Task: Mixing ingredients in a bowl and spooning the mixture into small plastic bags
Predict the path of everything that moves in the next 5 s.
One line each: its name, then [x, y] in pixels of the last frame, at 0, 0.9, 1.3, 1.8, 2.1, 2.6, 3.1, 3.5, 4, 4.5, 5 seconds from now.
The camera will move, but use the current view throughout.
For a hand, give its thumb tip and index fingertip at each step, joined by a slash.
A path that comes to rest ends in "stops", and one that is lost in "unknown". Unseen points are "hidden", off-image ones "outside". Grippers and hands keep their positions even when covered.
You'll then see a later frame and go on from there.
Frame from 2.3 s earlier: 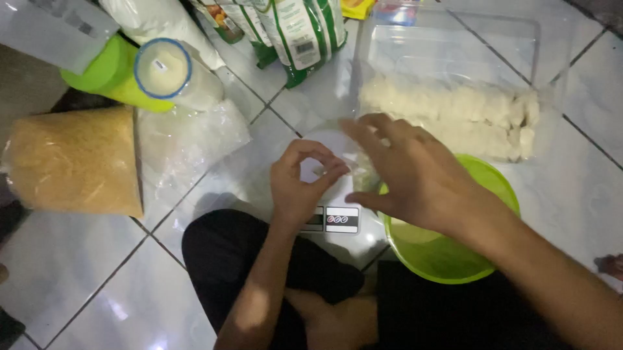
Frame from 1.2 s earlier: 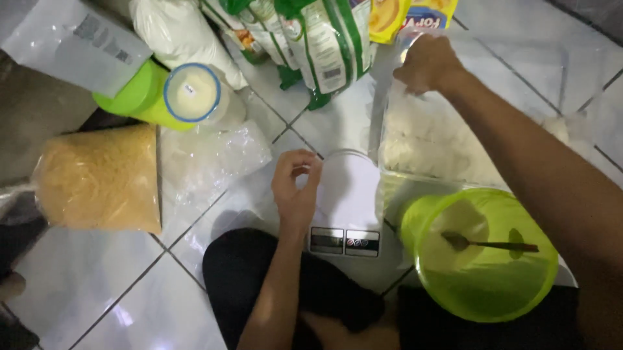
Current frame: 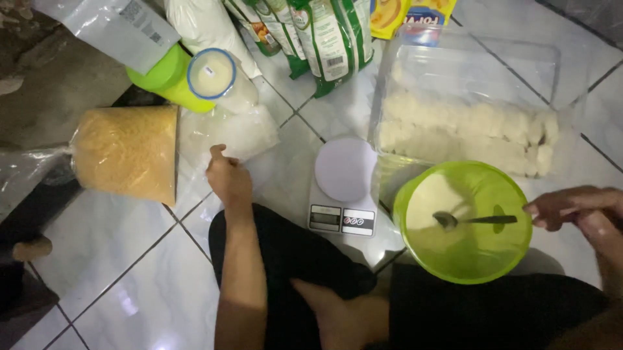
small clear plastic bag of powder: hidden [392, 196] [454, 207] [452, 204] [443, 204] [447, 203] [438, 203] [435, 205] [407, 198] [393, 197] [402, 197]
metal spoon: [467, 221] [467, 221] [467, 221] [467, 221] [467, 221] [467, 221] [467, 221] [467, 221] [467, 221] [444, 214] [441, 214]
left hand: [230, 170]/[224, 148] [401, 221]/[384, 222] [463, 219]/[439, 236] [463, 225]/[442, 235] [454, 215]/[435, 231] [471, 234]/[453, 225] [437, 210]/[431, 179] [435, 212]/[429, 199] [416, 206]/[412, 190] [422, 199]/[405, 181] [426, 206]/[412, 180]
right hand: [590, 209]/[554, 206] [441, 245]/[450, 221] [477, 214]/[490, 214] [480, 207]/[468, 209] [459, 209]/[447, 202] [454, 210]/[457, 199] [442, 221]/[446, 219] [443, 235]/[460, 216] [521, 192]/[531, 185] [463, 218]/[468, 220] [454, 214]/[458, 221]

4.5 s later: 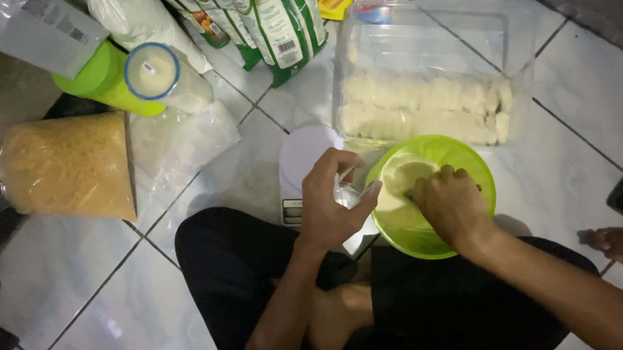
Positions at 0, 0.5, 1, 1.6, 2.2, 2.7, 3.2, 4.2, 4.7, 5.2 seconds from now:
small clear plastic bag of powder: [351, 185] [361, 183] [364, 184] [371, 200] [398, 200] [416, 202] [400, 217] [356, 204] [361, 204] [387, 206]
metal spoon: [411, 194] [408, 195] [410, 192] [453, 193] [489, 187] [474, 186] [491, 157] [398, 192] [421, 193] [500, 182]
left hand: [380, 184]/[362, 167] [386, 189]/[369, 165] [386, 196]/[369, 170] [380, 206]/[379, 181] [398, 211]/[396, 183] [431, 217]/[432, 181] [410, 225]/[417, 200] [358, 227]/[365, 189] [360, 217]/[363, 190] [381, 222]/[385, 187]
right hand: [429, 195]/[434, 197] [420, 193]/[424, 199] [434, 191]/[425, 191] [496, 206]/[471, 190] [531, 186]/[514, 177] [523, 184]/[490, 173] [559, 178]/[540, 151] [422, 181]/[412, 187] [458, 201]/[433, 187] [564, 174]/[526, 171]

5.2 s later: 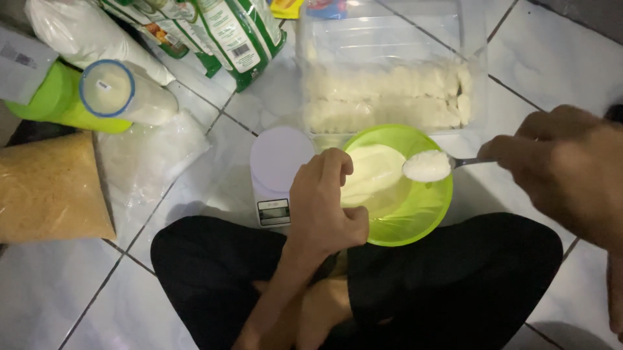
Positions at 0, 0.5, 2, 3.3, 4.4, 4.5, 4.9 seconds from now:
small clear plastic bag of powder: [352, 197] [380, 197] [286, 172] [283, 162] stops
metal spoon: [453, 163] [431, 166] [425, 160] [394, 172] [381, 187] [377, 187] [389, 188]
left hand: [346, 214]/[344, 179] [371, 212]/[368, 171] [279, 170]/[272, 171] [220, 161]/[205, 157] [239, 158]/[232, 157] [237, 158]/[231, 154] [246, 158]/[242, 155]
right hand: [516, 150]/[481, 151] [490, 163]/[454, 149] [452, 171]/[442, 161] [427, 181]/[421, 174] [406, 183]/[409, 193] [399, 183]/[398, 184] [469, 191]/[470, 168]

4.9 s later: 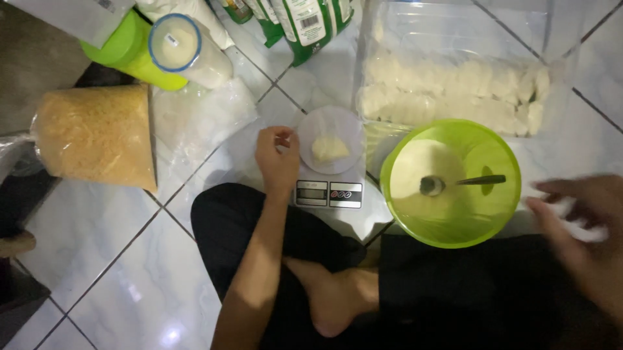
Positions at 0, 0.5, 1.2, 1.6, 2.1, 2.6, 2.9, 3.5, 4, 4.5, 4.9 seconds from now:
small clear plastic bag of powder: [329, 145] [329, 145] [328, 145] [342, 152] [426, 189] [419, 164] [414, 166] [406, 167] [405, 175] [422, 173] [383, 168]
left hand: [293, 135]/[290, 131] [306, 136]/[301, 135] [312, 139]/[312, 136] [320, 144]/[325, 141] [416, 172]/[413, 166] [413, 179]/[395, 148] [401, 178]/[395, 153] [393, 180]/[390, 154] [405, 190]/[406, 169] [430, 202]/[431, 171] [389, 162]/[403, 155]
right hand: [532, 205]/[539, 182] [551, 237]/[562, 232] [513, 236]/[528, 237] [525, 247]/[533, 228] [431, 179]/[444, 175] [460, 165]/[462, 163] [453, 160]/[456, 158] [444, 158]/[447, 158] [431, 169]/[434, 163] [406, 190]/[403, 124] [539, 176]/[552, 138]

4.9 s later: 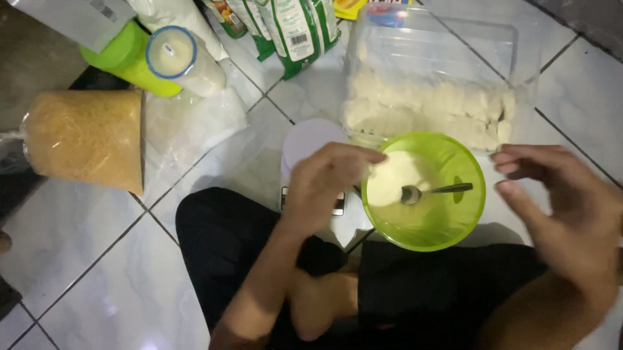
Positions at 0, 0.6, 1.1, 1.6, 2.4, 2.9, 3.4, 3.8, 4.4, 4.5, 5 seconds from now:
small clear plastic bag of powder: [358, 170] [316, 163] [313, 159] [313, 159] [313, 159] [313, 159] [313, 159] [313, 159] [319, 153] [316, 156] [312, 152]
left hand: [362, 163]/[376, 159] [312, 144]/[317, 139] [293, 137]/[281, 114] [286, 134]/[270, 110] [276, 132]/[262, 113] [273, 141]/[263, 134] [279, 137]/[271, 138] [283, 140]/[279, 145] [311, 150]/[307, 155] [306, 145]/[304, 151] [271, 128]/[259, 116]
right hand: [498, 182]/[507, 148] [505, 174]/[506, 171] [494, 172]/[492, 160] [491, 173]/[490, 157] [488, 176]/[488, 159] [482, 178]/[480, 168] [481, 180]/[478, 167] [487, 176]/[484, 165] [483, 175]/[481, 164] stops

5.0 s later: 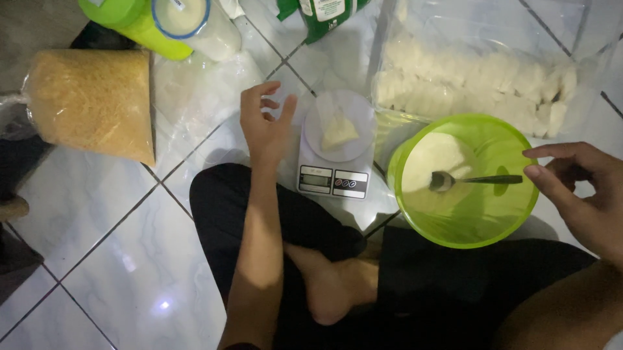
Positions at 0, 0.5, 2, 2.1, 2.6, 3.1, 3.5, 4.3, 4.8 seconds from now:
small clear plastic bag of powder: [337, 128] [337, 128] [342, 108] [356, 109] [365, 136] outside [423, 16] [424, 17] [420, 26]
left hand: [292, 99]/[279, 84] [293, 99]/[280, 88] [347, 107]/[335, 108] [355, 111]/[340, 112] [382, 140]/[357, 116] [244, 96]/[233, 104] [233, 92]/[234, 107] [207, 106]/[195, 109] [228, 131]/[168, 110]
right hand: [529, 166]/[529, 154] [530, 165]/[529, 154] [538, 139]/[546, 123] [481, 144]/[507, 111] [373, 150]/[376, 143] outside outside/[427, 2] outside/[431, 1] [423, 20]/[430, 15]

